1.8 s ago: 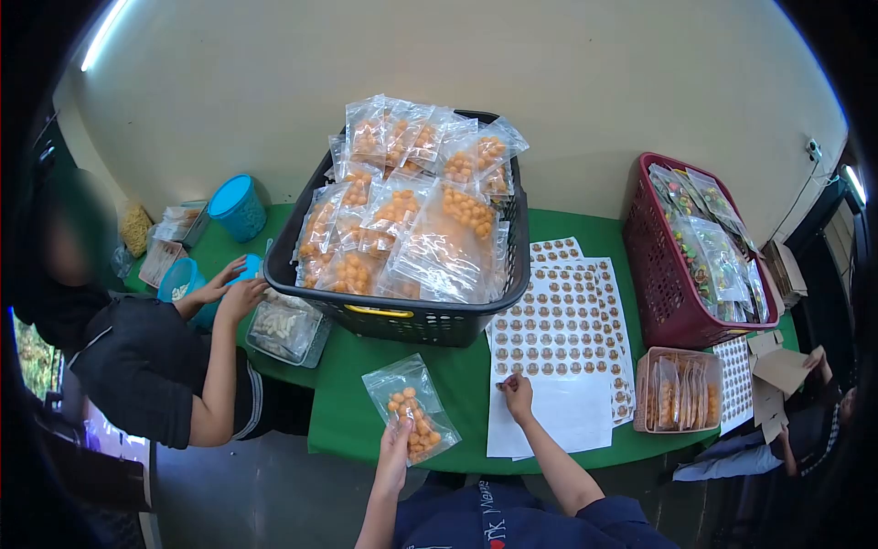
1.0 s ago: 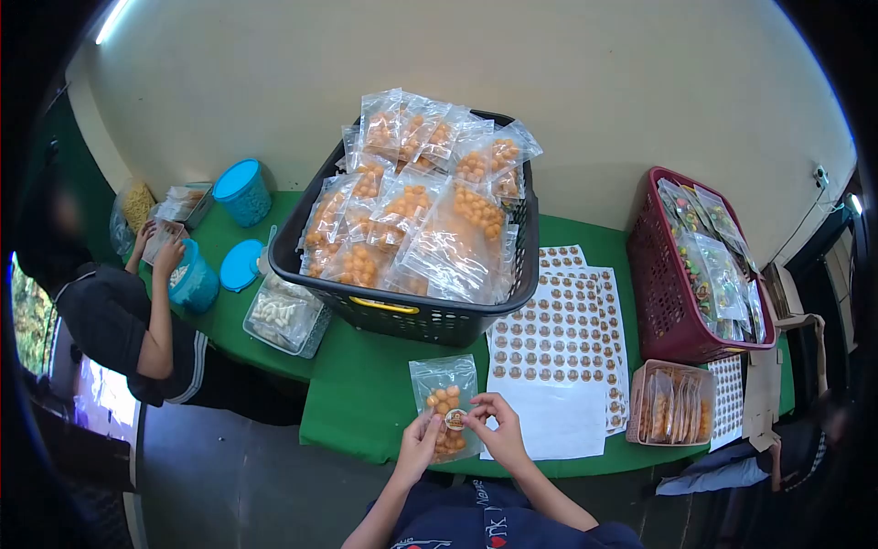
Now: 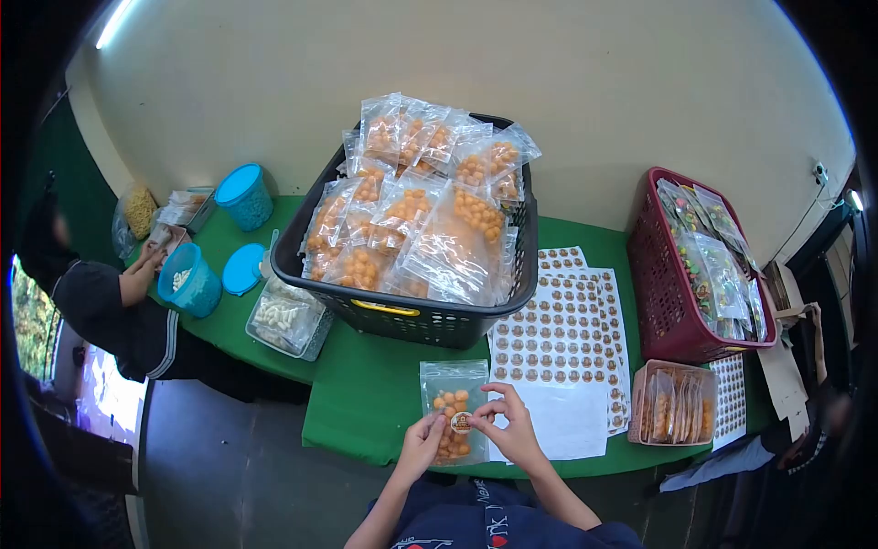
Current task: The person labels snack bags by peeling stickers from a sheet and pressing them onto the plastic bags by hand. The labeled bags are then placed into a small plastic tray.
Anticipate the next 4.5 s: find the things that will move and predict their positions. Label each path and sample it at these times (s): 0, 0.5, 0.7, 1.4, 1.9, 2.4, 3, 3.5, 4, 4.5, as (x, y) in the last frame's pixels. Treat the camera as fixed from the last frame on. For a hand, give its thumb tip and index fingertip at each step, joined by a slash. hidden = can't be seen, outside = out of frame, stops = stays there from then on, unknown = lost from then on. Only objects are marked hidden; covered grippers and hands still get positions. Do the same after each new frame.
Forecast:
clear bag of orange snack balls: (454, 410) (452, 408) (451, 406) (453, 400) (461, 397) (473, 405) (469, 406) (464, 407) (466, 402) (461, 399)
left hand: (441, 419)/(450, 413) (446, 423)/(449, 408) (442, 420)/(446, 407) (452, 417)/(453, 400) (459, 414)/(460, 400) (464, 415)/(466, 405) (457, 414)/(459, 407) (460, 414)/(459, 408) (460, 413)/(459, 403) (450, 407)/(453, 399)
right hand: (470, 420)/(482, 393) (462, 419)/(475, 390) (463, 418)/(477, 389) (465, 409)/(478, 385) (470, 410)/(477, 392) (475, 415)/(476, 404) (471, 413)/(469, 400) (475, 415)/(469, 401) (477, 405)/(471, 396) (472, 405)/(465, 392)

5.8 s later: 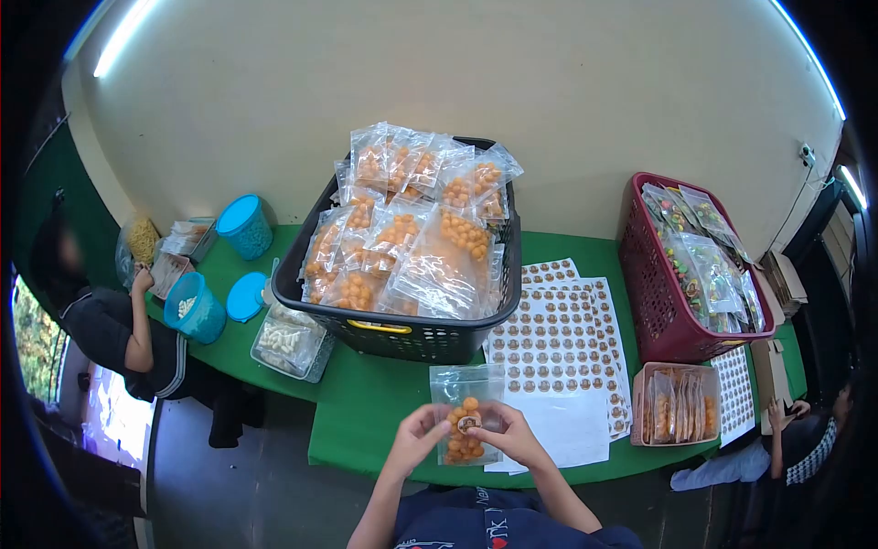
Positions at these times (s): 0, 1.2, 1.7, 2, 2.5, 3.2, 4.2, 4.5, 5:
clear bag of orange snack balls: (466, 414) (462, 423) (475, 427) (491, 403) (473, 418) (471, 425) (533, 397) (559, 384) (629, 392)
round brown label sticker: (468, 424) hidden (478, 440) (491, 412) hidden hidden hidden hidden (628, 391)
left hand: (449, 422)/(449, 409) (450, 416)/(449, 413) (446, 409)/(455, 408) (453, 409)/(447, 386) (468, 410)/(470, 404) (458, 395)/(465, 398) (534, 421)/(514, 382) (543, 406)/(541, 372) (632, 404)/(624, 389)
right hand: (470, 432)/(468, 412) (485, 411)/(485, 410) (500, 397)/(490, 400) (511, 386)/(505, 384) (478, 409)/(480, 401) (500, 400)/(495, 396) (571, 388)/(563, 384) (576, 406)/(567, 389) (645, 412)/(638, 408)

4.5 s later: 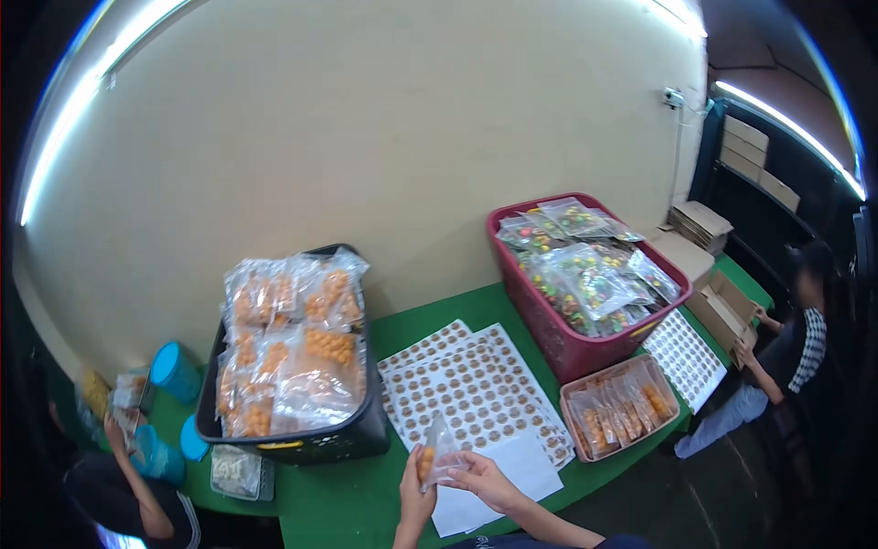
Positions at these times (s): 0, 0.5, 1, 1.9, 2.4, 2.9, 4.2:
clear bag of orange snack balls: (436, 454) (526, 433) (652, 382) stops
left hand: (435, 475)/(417, 448) (532, 444)/(524, 431) (650, 420)/(642, 395) (660, 404)/(648, 385) (651, 419)/(641, 397) (649, 422)/(637, 393) (647, 414)/(634, 393)
right hand: (453, 471)/(443, 457) (552, 445)/(545, 443) (664, 387)/(661, 376) (660, 395)/(660, 382) (654, 397)/(653, 384) (653, 400)/(661, 378) (645, 406)/(658, 378)

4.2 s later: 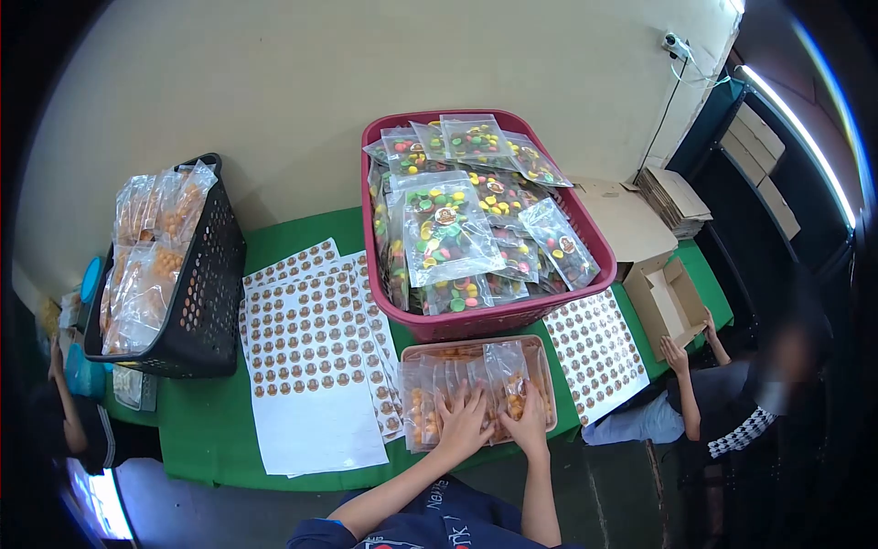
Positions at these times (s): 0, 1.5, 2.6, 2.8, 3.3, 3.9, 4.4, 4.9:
left hand: (493, 425)/(483, 392) (492, 435)/(487, 392) (493, 428)/(484, 392) (492, 425)/(485, 392) (505, 405)/(491, 374) (505, 415)/(500, 384) (491, 409)/(484, 376) (334, 412)/(330, 392)
right hand: (496, 413)/(529, 382) (503, 397)/(524, 377) (507, 411)/(520, 381) (493, 407)/(520, 381) (517, 396)/(515, 382) (522, 391)/(522, 378) (496, 400)/(518, 373) (437, 401)/(445, 375)

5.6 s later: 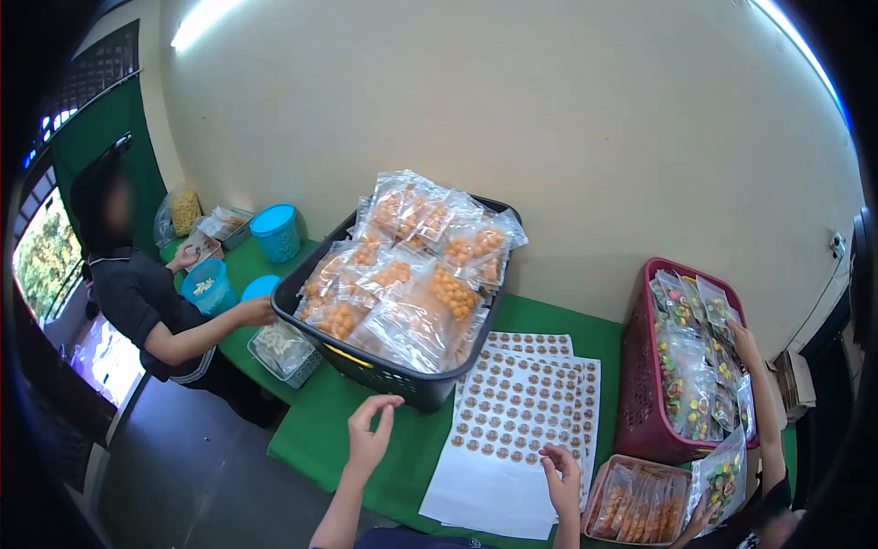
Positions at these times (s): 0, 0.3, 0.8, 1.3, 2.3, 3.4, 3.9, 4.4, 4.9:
clear bag of orange snack balls: (329, 272) (329, 272) (331, 266) (496, 440) (450, 468) (469, 511) (455, 508) (500, 484) (548, 475)
round brown label sticker: hidden hidden hidden hidden hidden (560, 464) (560, 463) (553, 488) (555, 485)
left hand: (391, 408)/(396, 401) (321, 291)/(312, 274) (340, 301)/(331, 278) (445, 493)/(456, 460) (451, 478)/(455, 467) (472, 517)/(473, 504) (458, 513)/(460, 501) (502, 498)/(500, 486) (549, 491)/(546, 478)
right hand: (545, 461)/(547, 450) (514, 459)/(517, 449) (511, 467)/(516, 457) (523, 474)/(511, 466) (557, 469)/(563, 461) (558, 469)/(563, 463) (564, 466)/(566, 465) (561, 485)/(562, 479) (566, 486)/(578, 475)

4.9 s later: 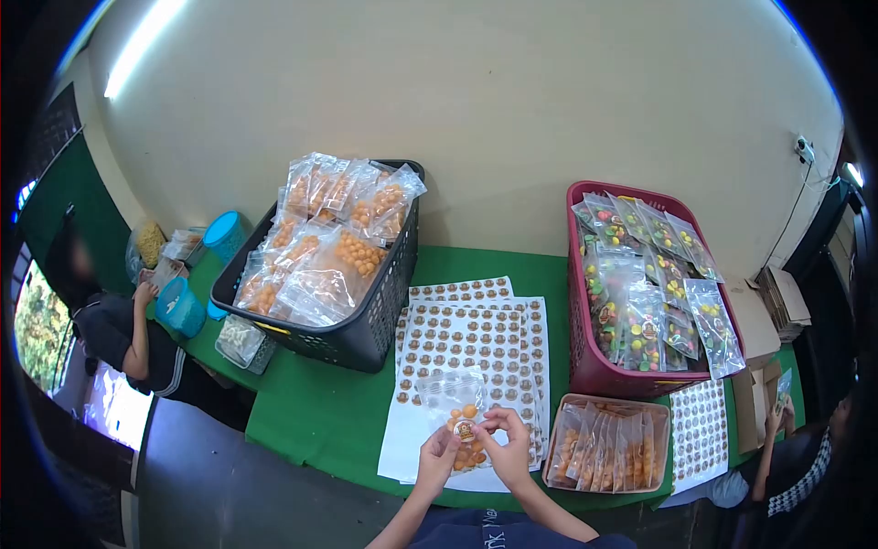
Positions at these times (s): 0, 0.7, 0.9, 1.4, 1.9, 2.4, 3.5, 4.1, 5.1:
clear bag of orange snack balls: (457, 419) (470, 435) (479, 441) (471, 442) (471, 433) (468, 420) (489, 417) (493, 418) (497, 420)
round brown label sticker: (465, 430) (472, 442) (481, 446) (478, 452) (476, 445) (469, 430) (491, 426) (493, 427) hidden
left hand: (459, 436)/(461, 423) (472, 449)/(474, 439) (484, 457)/(485, 445) (469, 451)/(473, 445) (465, 446)/(472, 437) (459, 426)/(467, 422) (476, 430)/(483, 426) (484, 423)/(487, 422) (492, 424)/(494, 424)
right hand: (475, 430)/(487, 417) (489, 436)/(503, 422) (487, 444)/(490, 437) (485, 438)/(487, 438) (481, 442)/(482, 435) (485, 432)/(481, 422) (494, 434)/(492, 421) (503, 425)/(498, 418) (502, 426)/(500, 417)

